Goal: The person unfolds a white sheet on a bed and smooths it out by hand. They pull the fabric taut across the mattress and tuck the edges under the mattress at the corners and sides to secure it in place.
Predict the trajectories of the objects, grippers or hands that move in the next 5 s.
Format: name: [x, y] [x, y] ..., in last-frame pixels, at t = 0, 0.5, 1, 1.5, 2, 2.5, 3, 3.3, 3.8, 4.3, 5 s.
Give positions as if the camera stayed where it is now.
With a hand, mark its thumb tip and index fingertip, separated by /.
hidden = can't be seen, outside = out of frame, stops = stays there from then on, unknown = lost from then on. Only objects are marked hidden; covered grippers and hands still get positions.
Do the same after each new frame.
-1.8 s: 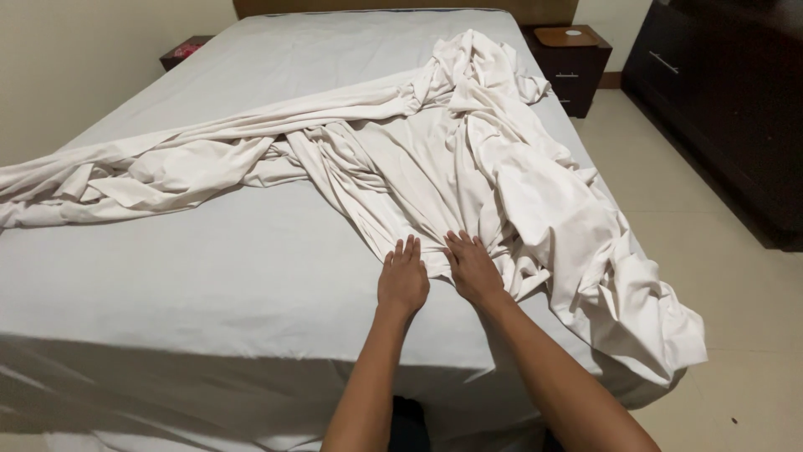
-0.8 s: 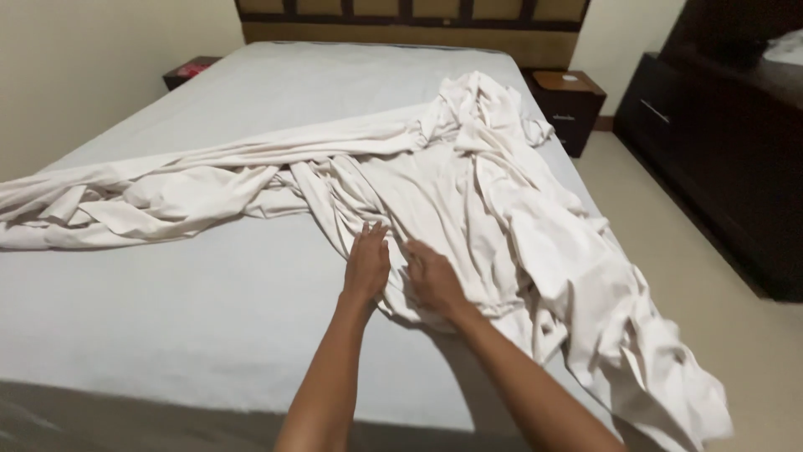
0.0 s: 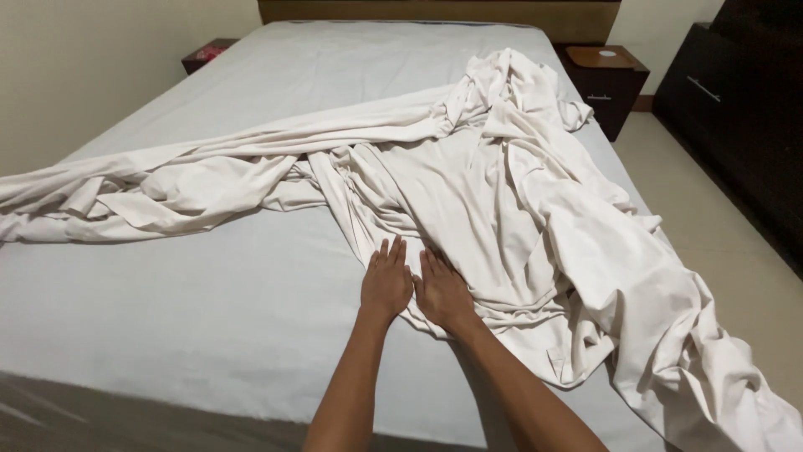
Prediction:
white bed sheet: [414, 182] [418, 184] [419, 192] [417, 206] [417, 198] [418, 192] [421, 193] [422, 199] [427, 212] [424, 207] [409, 196]
left hand: [407, 266]/[402, 241] [406, 285]/[399, 258] [408, 304]/[400, 274] [416, 341]/[404, 310] [413, 327]/[403, 296] [398, 286]/[398, 260] [401, 301]/[394, 272] [405, 318]/[395, 286] [425, 355]/[408, 322] [430, 353]/[410, 318] [384, 283]/[380, 258]
right hand: [416, 276]/[424, 251] [416, 293]/[425, 265] [421, 314]/[430, 281] [429, 354]/[436, 315] [428, 325]/[431, 297] [407, 296]/[414, 267] [410, 314]/[416, 282] [415, 331]/[420, 296] [436, 368]/[438, 328] [439, 366]/[443, 326] [387, 286]/[393, 261]

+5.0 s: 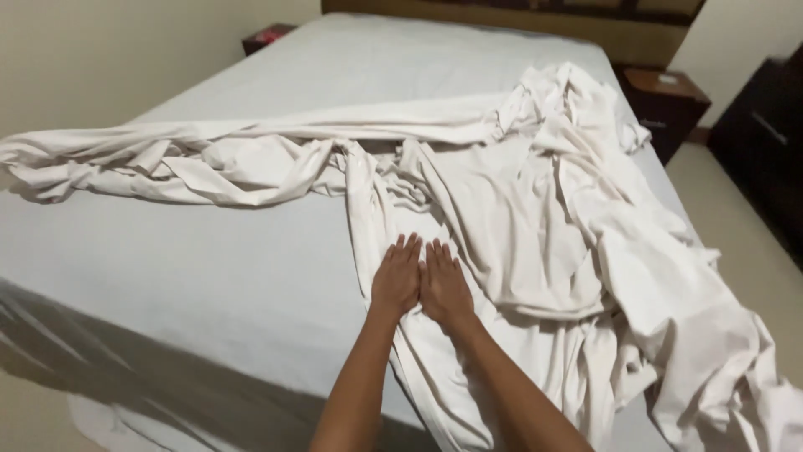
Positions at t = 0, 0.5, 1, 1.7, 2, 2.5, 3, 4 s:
white bed sheet: [452, 186] [451, 189] [449, 194] [448, 212] [442, 205] [451, 192] [451, 196] [454, 209]
left hand: [417, 268]/[416, 243] [417, 277]/[411, 251] [418, 302]/[408, 273] [431, 349]/[417, 316] [417, 298]/[405, 268] [414, 277]/[400, 249] [410, 294]/[394, 265] [417, 342]/[396, 312]
right hand: [420, 271]/[428, 247] [424, 284]/[430, 257] [428, 310]/[433, 278] [441, 357]/[444, 319] [431, 310]/[437, 277] [418, 279]/[432, 251] [417, 298]/[431, 265] [424, 348]/[437, 309]

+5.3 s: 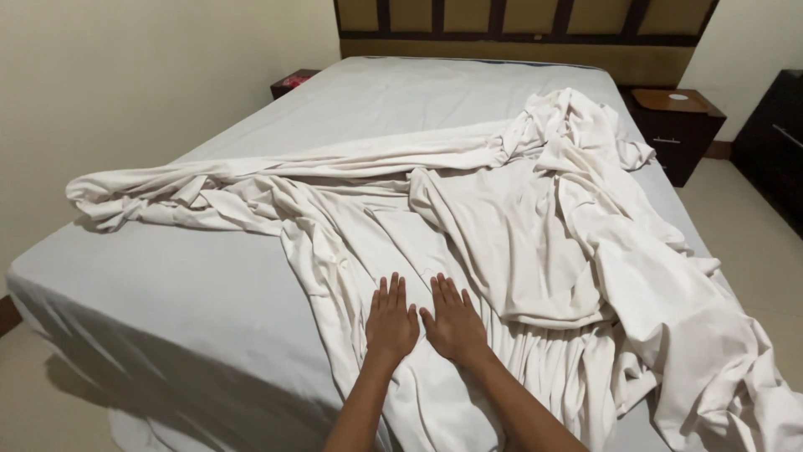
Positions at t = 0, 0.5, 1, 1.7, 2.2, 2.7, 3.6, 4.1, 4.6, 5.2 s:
left hand: [413, 306]/[400, 279] [419, 329]/[403, 301] [426, 351]/[407, 322] [408, 282]/[397, 263] [408, 281]/[396, 260] [408, 306]/[394, 280] [417, 339]/[398, 313] [405, 303]/[386, 278] [397, 288]/[382, 267] [397, 284]/[383, 264]
right hand: [423, 311]/[436, 279] [429, 335]/[443, 299] [436, 358]/[450, 317] [416, 289]/[427, 261] [415, 284]/[424, 258] [422, 305]/[428, 277] [428, 339]/[443, 304] [416, 313]/[434, 283] [403, 291]/[419, 262] [406, 286]/[421, 259]

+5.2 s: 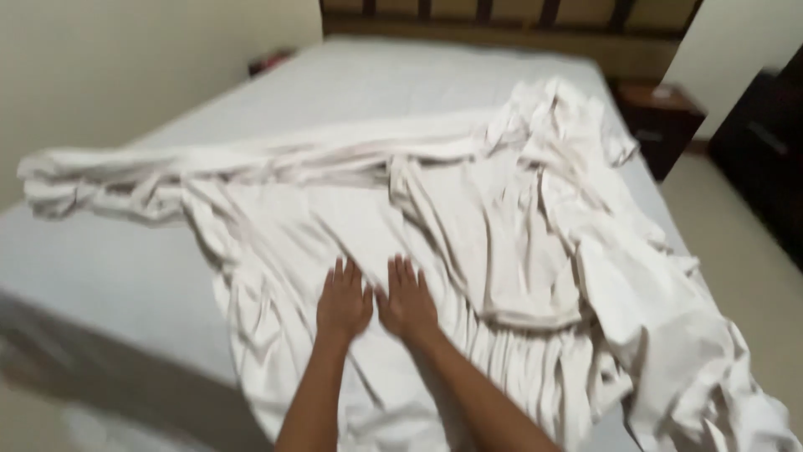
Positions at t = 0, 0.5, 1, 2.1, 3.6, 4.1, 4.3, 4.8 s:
white bed sheet: [429, 207] [420, 187] [420, 187] [420, 187] [418, 188] [416, 193] [408, 194] [396, 194]
left hand: [371, 277]/[357, 256] [445, 110]/[428, 86] outside outside [201, 155]/[212, 142] [208, 156]/[218, 140] [225, 125]/[234, 108] [262, 75]/[266, 64]
right hand: [380, 280]/[396, 251] [477, 114]/[496, 89] outside outside [206, 142]/[228, 134] [216, 145]/[231, 138] [227, 103]/[238, 97] [259, 59]/[272, 58]

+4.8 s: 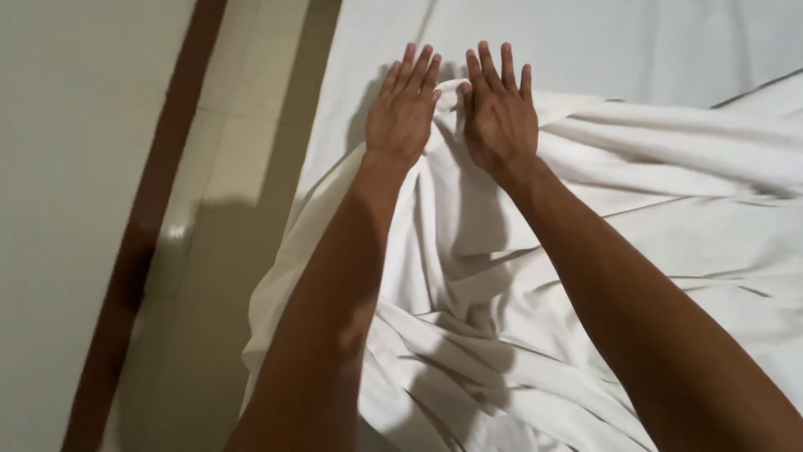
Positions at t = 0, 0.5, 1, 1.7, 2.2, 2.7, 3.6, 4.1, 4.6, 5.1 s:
white bed sheet: [652, 239] [640, 252] [695, 250] [696, 276] [677, 281] [667, 292] [618, 304] [646, 319] [638, 290] [615, 294]
left hand: [440, 93]/[437, 52] [448, 114]/[446, 68] [451, 176]/[444, 127] [468, 410]/[465, 360] [457, 441]/[459, 397] outside outside outside outside/[444, 439] [417, 449]/[422, 407]
right hand: [462, 87]/[471, 53] [471, 113]/[480, 72] [477, 203]/[498, 150] [484, 442]/[497, 394] outside/[492, 420] outside outside outside outside/[482, 415] outside/[459, 410]

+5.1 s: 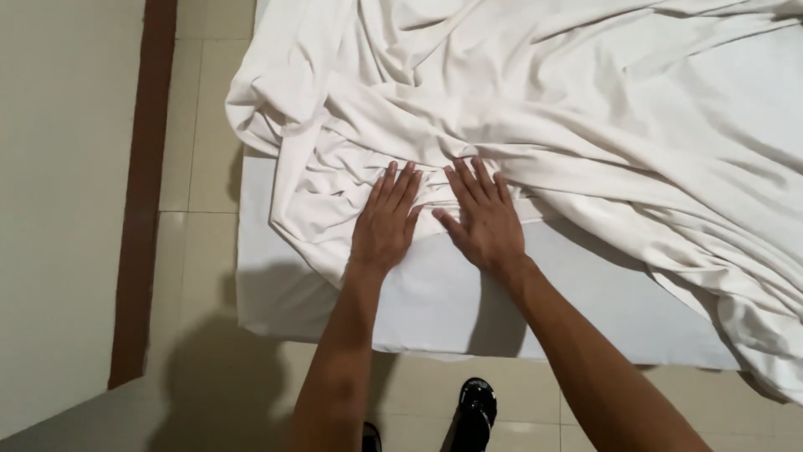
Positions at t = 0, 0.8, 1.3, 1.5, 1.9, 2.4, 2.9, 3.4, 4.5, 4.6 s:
white bed sheet: [590, 82] [627, 123] [647, 191] [642, 195] [635, 162] [613, 202] [592, 173] [562, 162] [601, 224] [609, 232]
left hand: [419, 211]/[417, 175] [425, 262]/[430, 227] [419, 337]/[425, 301] [413, 343]/[421, 308] [353, 339]/[366, 306] [405, 336]/[392, 284] [455, 308]/[463, 272] [471, 224]/[477, 184] [506, 343]/[505, 302] [509, 356]/[508, 314]
right hand: [436, 214]/[448, 169] [456, 261]/[450, 230] [451, 338]/[446, 304] [444, 345]/[441, 311] [384, 350]/[384, 318] [439, 334]/[450, 300] [533, 298]/[541, 264] [506, 211]/[529, 172] [512, 343]/[536, 296] [515, 354]/[538, 307]

